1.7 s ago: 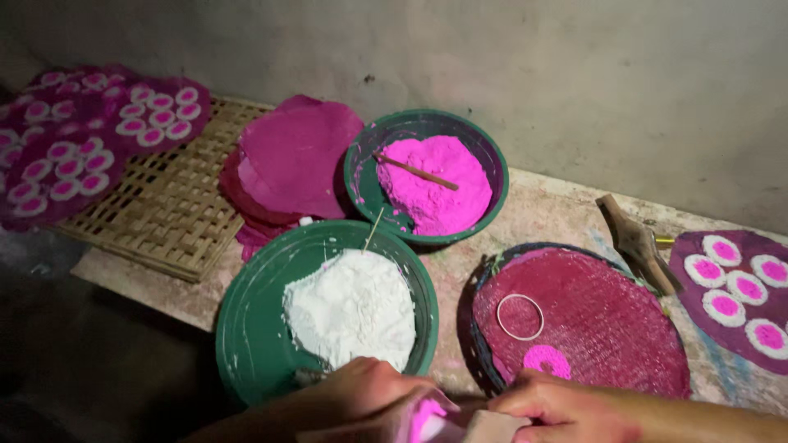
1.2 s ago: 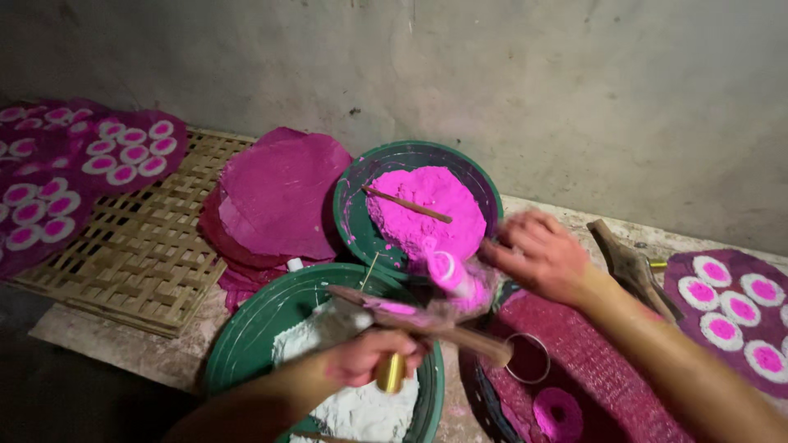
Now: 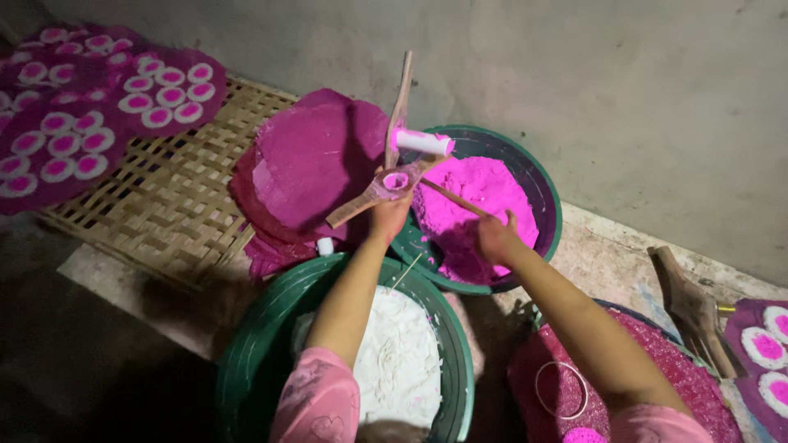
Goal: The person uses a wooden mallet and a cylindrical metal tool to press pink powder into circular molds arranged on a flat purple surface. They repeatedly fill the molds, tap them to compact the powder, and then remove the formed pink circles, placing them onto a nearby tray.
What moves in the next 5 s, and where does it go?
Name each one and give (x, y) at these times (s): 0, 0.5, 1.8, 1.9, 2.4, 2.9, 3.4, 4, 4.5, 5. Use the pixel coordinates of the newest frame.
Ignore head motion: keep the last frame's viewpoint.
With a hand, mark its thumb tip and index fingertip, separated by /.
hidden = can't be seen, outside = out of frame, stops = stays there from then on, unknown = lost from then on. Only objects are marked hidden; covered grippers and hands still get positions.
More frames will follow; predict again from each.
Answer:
wooden dough press with brass cylinder: (395, 172) (398, 178) (402, 180) (403, 179) (446, 239) (459, 284) (476, 289) (436, 229) (392, 158) (566, 371)
pink-stained wooden spatula: (453, 198) (437, 206) (487, 270) (485, 274) (539, 266) (500, 318) (493, 319) (489, 271) (499, 239) (470, 245)
left hand: (416, 179)/(406, 166) (416, 187)/(398, 172) (418, 192)/(404, 176) (418, 192)/(406, 178) (461, 239)/(453, 218) (468, 313)/(458, 272) (480, 308)/(481, 273) (452, 246)/(449, 216) (417, 182)/(416, 188) (512, 399)/(511, 338)
right hand: (480, 239)/(471, 233) (461, 196)/(456, 186) (506, 278)/(508, 277) (511, 294)/(492, 281) (581, 273)/(556, 269) (560, 353)/(533, 314) (541, 353)/(530, 329) (515, 319)/(508, 283) (509, 253)/(493, 245) (682, 405)/(706, 287)

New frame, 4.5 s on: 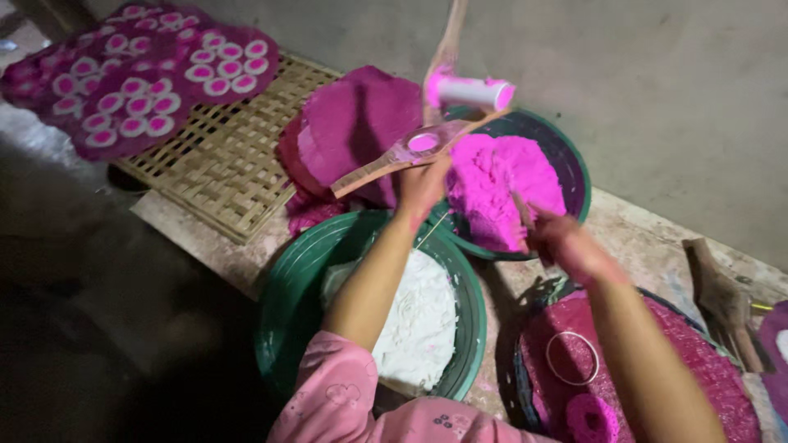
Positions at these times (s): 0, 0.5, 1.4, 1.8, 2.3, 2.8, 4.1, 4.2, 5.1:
wooden dough press with brass cylinder: (427, 129) (570, 318) (691, 433) outside outside outside (624, 433) (629, 429) outside
pink-stained wooden spatula: (524, 217) (495, 222) stops
white ring mold: (573, 358) (573, 358) (573, 358) (573, 358) (583, 419) hidden (587, 433) stops
round tray with red mesh liner: (634, 375) (634, 375) (634, 375) (605, 387) (642, 412) stops
left hand: (449, 153)/(447, 160) (519, 348)/(524, 296) (606, 410)/(625, 363) (507, 355)/(500, 326) outside/(585, 439) (610, 386)/(620, 365) (528, 330)/(546, 334) (542, 328)/(555, 332) (593, 380)/(604, 361)
right hand: (532, 228)/(517, 222) (667, 333)/(706, 239) outside outside outside outside outside outside outside

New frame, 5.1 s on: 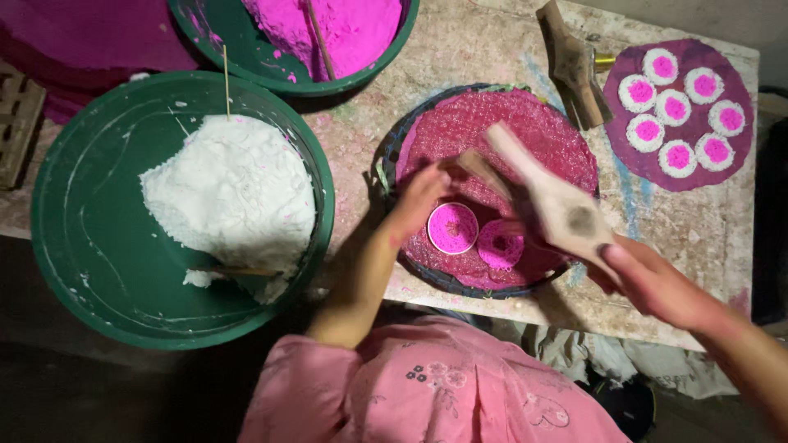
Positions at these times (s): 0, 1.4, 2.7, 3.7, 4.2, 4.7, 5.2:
wooden dough press with brass cylinder: (557, 215) (611, 247) (489, 180) (603, 173) (632, 236) (650, 240) (649, 238)
white ring mold: (452, 229) (458, 205) (457, 207) (464, 205) (462, 211) (455, 210) (455, 207)
left hand: (454, 182)/(466, 160) (448, 234)/(451, 228) (391, 112)/(412, 131) (474, 223)/(480, 198) (476, 221)/(475, 212) (467, 204)/(466, 202) (451, 237)/(458, 170)
right hand: (606, 244)/(583, 262) (659, 307)/(585, 299) (512, 196)/(522, 195) (647, 215)/(611, 238) (673, 290)/(597, 259) (684, 294)/(611, 266) (679, 291)/(608, 270)

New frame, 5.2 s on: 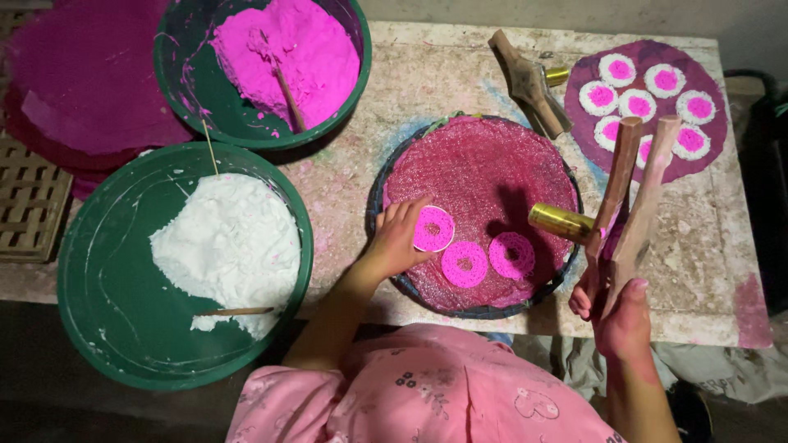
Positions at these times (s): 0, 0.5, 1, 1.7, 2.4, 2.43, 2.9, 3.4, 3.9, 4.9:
wooden dough press with brass cylinder: (616, 234) (609, 229) (593, 223) (604, 220) (409, 346) (405, 347) (328, 339) (253, 158) (164, 45) (200, 59)
pink-stained wooden spatula: (289, 98) (289, 98) (289, 98) (289, 98) (289, 98) (289, 98) (289, 98) (289, 98) (293, 76) (318, 119)
white ring mold: (431, 229) (438, 184) (427, 160) stops
left hand: (434, 257)/(428, 195) (445, 214)/(433, 151) (439, 251)/(439, 220) (442, 249)/(449, 220) (406, 322)/(416, 314) (399, 330)/(407, 321) (287, 323)/(302, 301) (242, 193)/(275, 185) (192, 59)/(182, 45) (226, 66)/(210, 54)
right hand: (650, 282)/(586, 271) (640, 280)/(577, 269) (597, 285)/(566, 274) (609, 284)/(571, 278) (458, 329)/(468, 289) (450, 326)/(457, 290) (364, 367)/(382, 337) (313, 78)/(276, 61) (289, 81)/(306, 75) (331, 127)/(320, 127)

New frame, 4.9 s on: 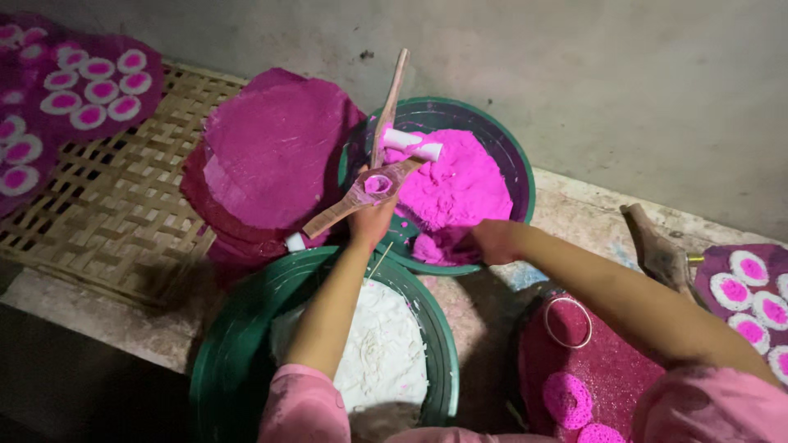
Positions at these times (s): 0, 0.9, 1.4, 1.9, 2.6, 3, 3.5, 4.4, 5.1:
wooden dough press with brass cylinder: (378, 176) (432, 232) (420, 188) (418, 189) (431, 252) (427, 229) (370, 140) outside (609, 317)
pink-stained wooden spatula: (456, 245) (457, 250) (462, 239) (471, 247) (487, 266) (480, 244) (449, 238) (438, 206) (438, 206)
left hand: (398, 187)/(387, 173) (443, 242)/(445, 207) (435, 200)/(428, 179) (427, 207)/(422, 168) (434, 271)/(434, 228) (439, 243)/(435, 222) (391, 161)/(367, 133) outside (591, 380)/(605, 249)
right hand: (470, 259)/(455, 252) (492, 256)/(474, 238) (487, 270)/(476, 233) (502, 277)/(490, 250) (581, 305)/(555, 276) (542, 289)/(516, 264) (480, 261)/(464, 240) outside (622, 414)/(592, 369)

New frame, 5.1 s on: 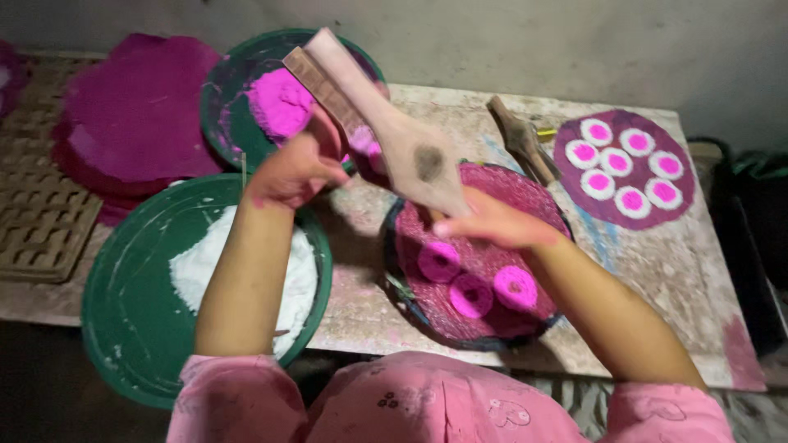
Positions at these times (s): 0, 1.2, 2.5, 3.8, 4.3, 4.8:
wooden dough press with brass cylinder: (396, 150) (419, 49) (622, 257) (648, 280) (633, 262) (598, 256)
white ring mold: (431, 197) (431, 197) (387, 277) (381, 176) (369, 228) (438, 264)
round tray with red mesh liner: (480, 256) (480, 256) (479, 265) (466, 238) stops
left hand: (352, 180)/(366, 87) (383, 170)/(379, 159) (401, 276)/(405, 264) (376, 195)/(385, 184) (368, 252)/(368, 249) (431, 294)/(438, 287)
right hand: (436, 233)/(428, 216) (434, 126)/(421, 118) (598, 320)/(577, 278) (608, 335)/(593, 299) (603, 318)/(589, 281) (576, 319)/(561, 283)

